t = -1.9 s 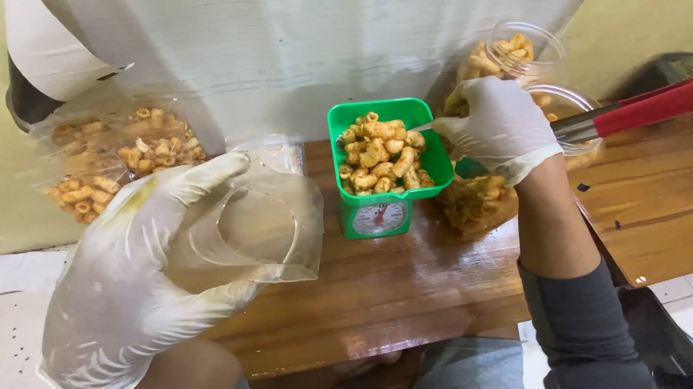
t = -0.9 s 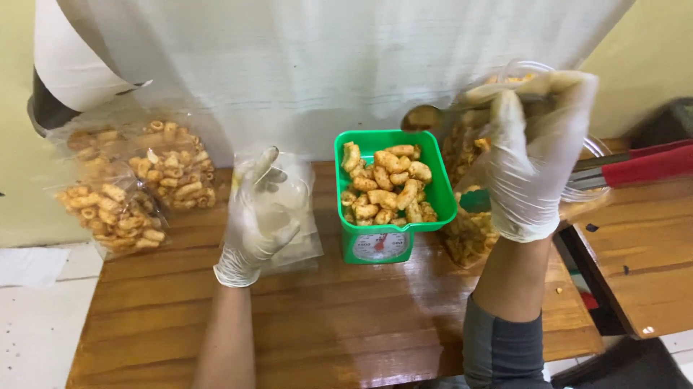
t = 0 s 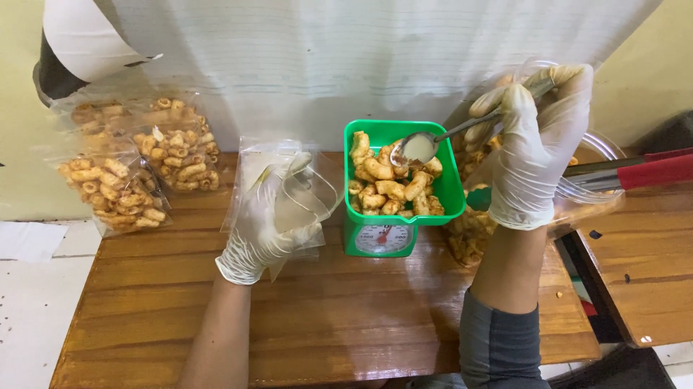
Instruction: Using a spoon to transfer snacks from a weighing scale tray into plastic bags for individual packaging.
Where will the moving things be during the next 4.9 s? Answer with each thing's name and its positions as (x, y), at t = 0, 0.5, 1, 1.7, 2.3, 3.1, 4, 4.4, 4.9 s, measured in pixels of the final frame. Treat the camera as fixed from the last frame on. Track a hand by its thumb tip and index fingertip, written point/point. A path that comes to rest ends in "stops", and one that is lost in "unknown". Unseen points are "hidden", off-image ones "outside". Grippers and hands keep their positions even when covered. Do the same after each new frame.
metal spoon: (446, 135) (428, 137) (423, 138) (418, 146) (406, 150) (407, 139) (434, 142) (434, 136) (428, 132)
left hand: (321, 220)/(304, 157) (322, 226)/(305, 158) (345, 230)/(310, 154) (342, 231)/(316, 161) (329, 226)/(319, 164) (329, 235)/(310, 167) (316, 212)/(303, 157) stops
right hand: (509, 83)/(532, 92) (476, 85)/(493, 95) (471, 86)/(482, 91) (459, 90)/(473, 103) (439, 99)/(454, 106) (464, 93)/(480, 96) (480, 94)/(499, 102) (488, 89)/(500, 97) (486, 89)/(494, 97)

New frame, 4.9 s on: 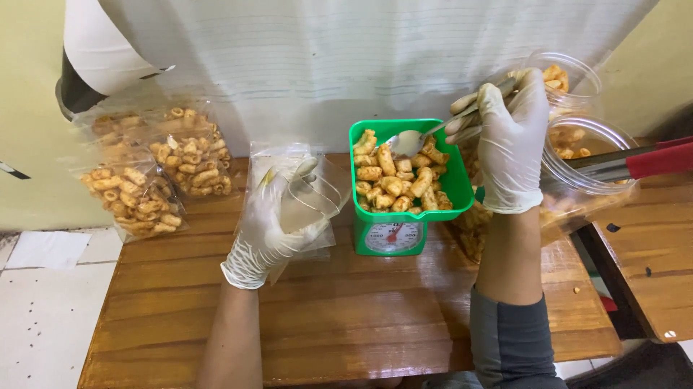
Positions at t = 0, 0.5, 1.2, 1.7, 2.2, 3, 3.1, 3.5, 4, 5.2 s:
metal spoon: (433, 130) (440, 130) (426, 138) (428, 126) (344, 164) (419, 113) (420, 113) (417, 124) (415, 127) (408, 133)
left hand: (327, 216)/(311, 163) (323, 213)/(308, 158) (326, 217)/(312, 161) (330, 227)/(316, 163) (330, 233)/(307, 160) (325, 222)/(315, 163) (325, 222)/(314, 163) (325, 218)/(313, 161) stops
right hand: (489, 85)/(497, 92) (499, 78)/(507, 89) (468, 92)/(477, 102) (484, 86)/(488, 93) (386, 144)/(390, 142) (463, 95)/(474, 95) (460, 97)/(473, 97) (466, 78)/(476, 90) (468, 87)/(475, 96) (459, 103)/(467, 92)

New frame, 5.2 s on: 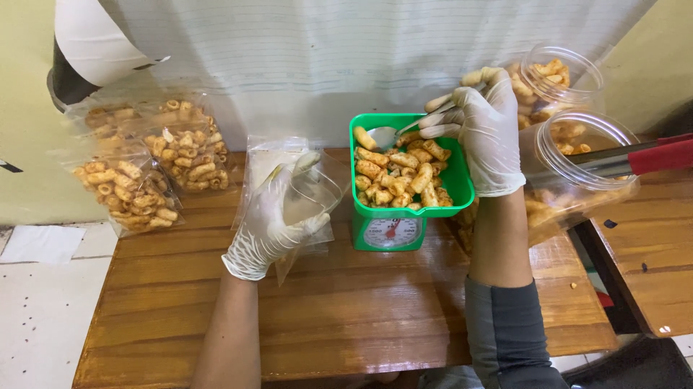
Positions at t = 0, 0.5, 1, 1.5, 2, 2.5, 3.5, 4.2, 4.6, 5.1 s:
metal spoon: (408, 128) (409, 121) (410, 123) (377, 143) (436, 106) (412, 116) (414, 123) (356, 157) (407, 131) (422, 134)
left hand: (329, 212)/(317, 157) (328, 212)/(313, 156) (327, 212)/(313, 155) (328, 215)/(311, 154) (323, 211)/(310, 158) (323, 210)/(313, 158) (333, 219)/(312, 167) (327, 215)/(311, 156) (315, 214)/(302, 149) (325, 209)/(312, 158)
right hand: (460, 97)/(469, 86) (462, 96)/(458, 83) (464, 96)/(461, 86) (432, 107)/(429, 102) (489, 93)/(486, 91) (451, 95)/(440, 100) (468, 94)/(464, 88) (400, 133)/(388, 132) (475, 122)/(470, 113) (479, 97)/(471, 95)

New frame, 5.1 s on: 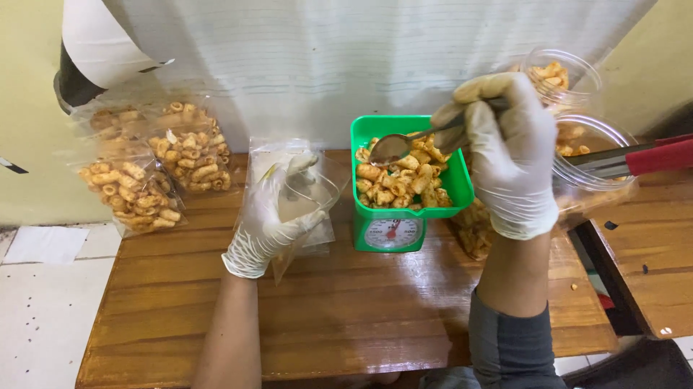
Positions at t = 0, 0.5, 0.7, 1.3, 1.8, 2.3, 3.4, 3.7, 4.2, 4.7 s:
metal spoon: (421, 135) (412, 123) (411, 131) (410, 138) (401, 130) (409, 127) (416, 121) (414, 133) (419, 111) (405, 132)
left hand: (325, 210)/(313, 159) (326, 211)/(313, 158) (325, 211)/(312, 158) (332, 218)/(314, 162) (328, 220)/(314, 157) (317, 212)/(301, 149) (325, 208)/(307, 153) stops
right hand: (477, 99)/(469, 98) (463, 91)/(458, 88) (459, 90)/(453, 92) (460, 96)/(457, 92) (464, 91)/(460, 89) (467, 122)/(460, 117) (470, 89)/(464, 89) (464, 89)/(458, 93) (458, 88)/(453, 90) (453, 91)/(447, 92)

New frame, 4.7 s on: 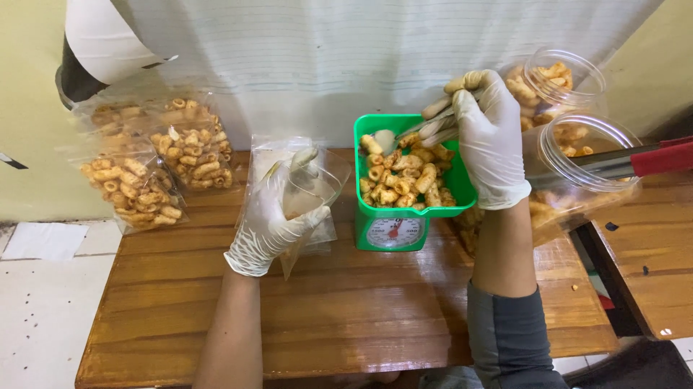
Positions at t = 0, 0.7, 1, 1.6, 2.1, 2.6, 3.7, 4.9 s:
metal spoon: (409, 131) (413, 127) (375, 146) (467, 117) (450, 146) (477, 152) (483, 117) (466, 134)
left hand: (328, 208)/(312, 150) (331, 213)/(314, 153) (329, 215)/(313, 151) (311, 197)/(290, 144) (324, 207)/(308, 149) (327, 205)/(310, 149) stops
right hand: (458, 90)/(452, 90) (472, 89)/(471, 86) (429, 110)/(424, 110) (555, 82)/(550, 84) (522, 96)/(524, 100) (547, 93)/(548, 97) (552, 85)/(549, 90) (526, 84)/(518, 85)

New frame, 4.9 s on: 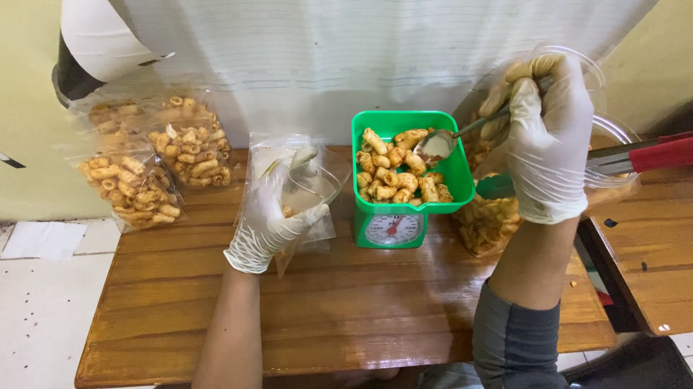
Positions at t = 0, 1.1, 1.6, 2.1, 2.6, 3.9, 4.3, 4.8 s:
metal spoon: (463, 131) (427, 129) (376, 144) (459, 118) (431, 129) (392, 137) (414, 120) (463, 118)
clear plastic bag: (309, 193) (312, 201) (308, 200) (308, 196) (309, 194) (306, 197) (296, 192) (294, 191)
left hand: (326, 204)/(309, 151) (330, 222)/(320, 164) (317, 214)/(318, 165) (327, 207)/(317, 154) (325, 205)/(316, 153) (325, 210)/(316, 149) (308, 202)/(301, 144) (305, 193)/(299, 144)
right hand: (524, 81)/(515, 81) (500, 78)/(497, 80) (433, 146)/(424, 134) (523, 79)/(518, 79) (482, 82)/(478, 85) (449, 95)/(445, 95) (482, 105)/(476, 103) (519, 81)/(510, 80)

